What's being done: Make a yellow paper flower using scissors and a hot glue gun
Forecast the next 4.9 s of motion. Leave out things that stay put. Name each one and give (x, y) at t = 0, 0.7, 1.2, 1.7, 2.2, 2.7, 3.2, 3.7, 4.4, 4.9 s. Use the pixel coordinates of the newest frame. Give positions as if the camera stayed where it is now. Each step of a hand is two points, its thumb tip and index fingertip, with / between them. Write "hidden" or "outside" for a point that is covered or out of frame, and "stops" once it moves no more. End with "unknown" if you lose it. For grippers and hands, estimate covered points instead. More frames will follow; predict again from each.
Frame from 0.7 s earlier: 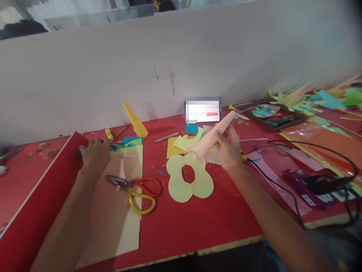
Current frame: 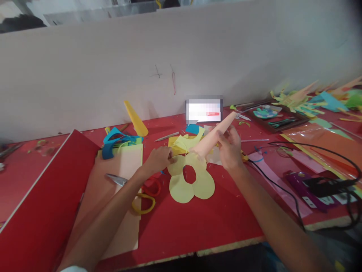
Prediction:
peach paper cone with fringed base: (211, 139) (196, 150) (194, 162) (190, 162) (186, 159) (185, 161) (183, 160) (186, 164) (184, 162) (186, 166)
yellow paper flower cutout: (191, 179) (145, 135) hidden hidden hidden hidden hidden hidden (124, 141) (156, 140)
left hand: (174, 158)/(170, 159) (130, 126)/(131, 125) (132, 124)/(135, 124) (136, 126)/(140, 125) (137, 125)/(139, 125) (135, 125)/(139, 125) (136, 125)/(139, 126) (138, 126)/(140, 127) (152, 123)/(156, 125) (158, 135)/(161, 136)
right hand: (216, 131)/(219, 128) (197, 144)/(200, 139) (209, 142)/(208, 136) (202, 147)/(208, 131) (177, 145)/(184, 153) (175, 147)/(183, 154) (167, 155)/(177, 159) (177, 160)/(180, 139) (188, 131)/(191, 114) (190, 106)/(190, 117)

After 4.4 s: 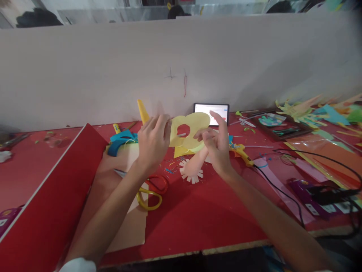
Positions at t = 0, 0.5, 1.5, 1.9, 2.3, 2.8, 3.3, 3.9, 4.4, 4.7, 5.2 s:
yellow paper flower cutout: (186, 132) (192, 136) (186, 107) (203, 107) (219, 139) (214, 157) (206, 166) (195, 173) (192, 173) (192, 173) (191, 176)
left hand: (168, 122)/(171, 124) (173, 133)/(174, 134) (168, 117)/(162, 124) (163, 113)/(155, 107) (175, 138)/(175, 136) (184, 146)/(178, 143) (185, 158)/(189, 146) (179, 165)/(182, 154) (176, 167)/(181, 158) (175, 167)/(182, 159) (185, 173)/(187, 158)
right hand: (205, 132)/(206, 115) (206, 108)/(203, 118) (205, 91)/(210, 94) (238, 99)/(248, 93) (257, 139)/(264, 121) (244, 159)/(245, 143) (230, 167)/(224, 150) (210, 170)/(203, 157) (211, 174)/(200, 160) (211, 174)/(199, 161) (197, 179)/(194, 160)

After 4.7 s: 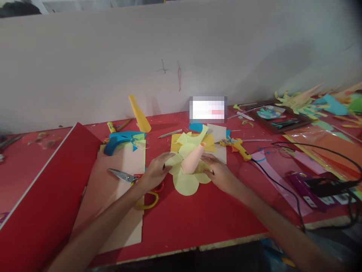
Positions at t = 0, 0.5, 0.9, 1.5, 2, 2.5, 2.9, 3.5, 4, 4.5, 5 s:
slim beige pen: (170, 134) (170, 134) (170, 134) (170, 134) (170, 134) (170, 134) (170, 134) (170, 134) (173, 132) (189, 130) (206, 141)
left hand: (171, 165)/(178, 156) (182, 171)/(183, 155) (182, 173)/(183, 158) (174, 163)/(178, 156) (175, 161)/(177, 153) (175, 162)/(179, 155) (169, 149)/(169, 156) (156, 141)/(158, 143) (167, 134)/(168, 134) (182, 132)/(181, 133) (190, 130)/(197, 124)
right hand: (207, 170)/(195, 158) (194, 176)/(190, 157) (195, 178)/(189, 160) (185, 156)/(185, 154) (187, 159)/(186, 158) (187, 160)/(184, 155) (187, 161)/(184, 153) (187, 160)/(184, 152) (187, 161)/(184, 153) (208, 147)/(199, 140) (205, 143)/(205, 145)

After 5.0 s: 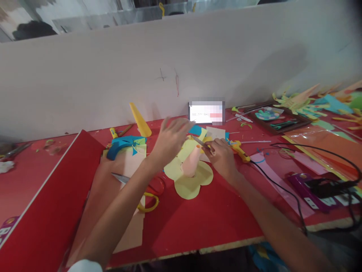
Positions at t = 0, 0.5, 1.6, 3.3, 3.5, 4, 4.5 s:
peach paper cone with fringed base: (192, 161) (190, 160) (178, 154) (178, 150) (180, 154) (179, 150) (165, 144)
yellow paper flower cutout: (188, 174) (190, 174) (183, 170) (181, 169) (182, 169) (182, 169) (177, 166)
slim beige pen: (203, 144) (209, 147) (216, 147) (220, 147) (204, 154) (205, 151) (219, 146)
left hand: (187, 134)/(194, 128) (201, 149)/(199, 153) (192, 148)/(188, 140) (193, 148)/(187, 143) (195, 153)/(188, 151) (189, 145)/(182, 144) (175, 130)/(165, 136)
right hand: (203, 146)/(204, 148) (202, 146)/(203, 151) (208, 146)/(209, 152) (215, 144)/(214, 149) (195, 156)/(197, 159) (196, 152)/(198, 156) (215, 144)/(214, 148)

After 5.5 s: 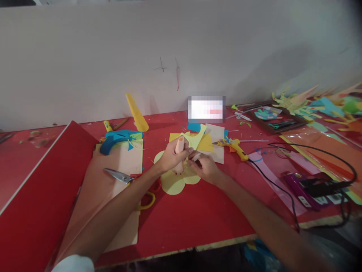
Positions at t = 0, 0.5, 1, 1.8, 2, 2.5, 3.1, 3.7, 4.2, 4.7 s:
peach paper cone with fringed base: (179, 154) (175, 147) (171, 144) (180, 154) (180, 154) (180, 153) (176, 155) (183, 152) (181, 146) (182, 149)
yellow paper flower cutout: (177, 172) (178, 170) (179, 169) (177, 173) (177, 173) (178, 173) (182, 172) (185, 167) (182, 166) (182, 167)
slim beige pen: (196, 157) (208, 147) (203, 152) (195, 159) (195, 158) (196, 157) (213, 142) (210, 147) (204, 150) (197, 154)
left hand: (194, 150)/(183, 151) (185, 139)/(178, 142) (185, 132)/(177, 138) (192, 147)/(182, 153) (192, 148)/(183, 153) (191, 148)/(183, 153) (182, 133)/(177, 145) (198, 146)/(192, 129) (193, 140)/(190, 137) (193, 146)/(191, 145)
right hand: (187, 160)/(189, 164) (201, 147)/(201, 151) unknown

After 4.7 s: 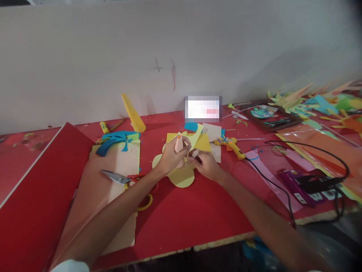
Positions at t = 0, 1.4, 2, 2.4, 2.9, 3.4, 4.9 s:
peach paper cone with fringed base: (179, 150) (172, 148) (177, 154) (177, 153) (171, 145) (178, 145) (175, 146)
yellow paper flower cutout: (179, 167) (179, 167) (179, 171) (179, 171) (180, 168) (179, 159) (178, 165)
slim beige pen: (194, 154) (207, 145) (198, 151) (194, 153) (209, 143) (215, 143) (202, 148)
left hand: (190, 146)/(188, 145) (180, 132)/(178, 130) (190, 146)/(190, 145) (190, 146)/(190, 146) (183, 140)/(175, 134) (184, 140)/(185, 140) (188, 144)/(181, 139)
right hand: (186, 157)/(188, 161) (206, 141)/(203, 148) (189, 153)/(189, 156) (186, 154)/(184, 156) (205, 141)/(201, 145) (212, 142)/(204, 142) (193, 148)/(191, 151)

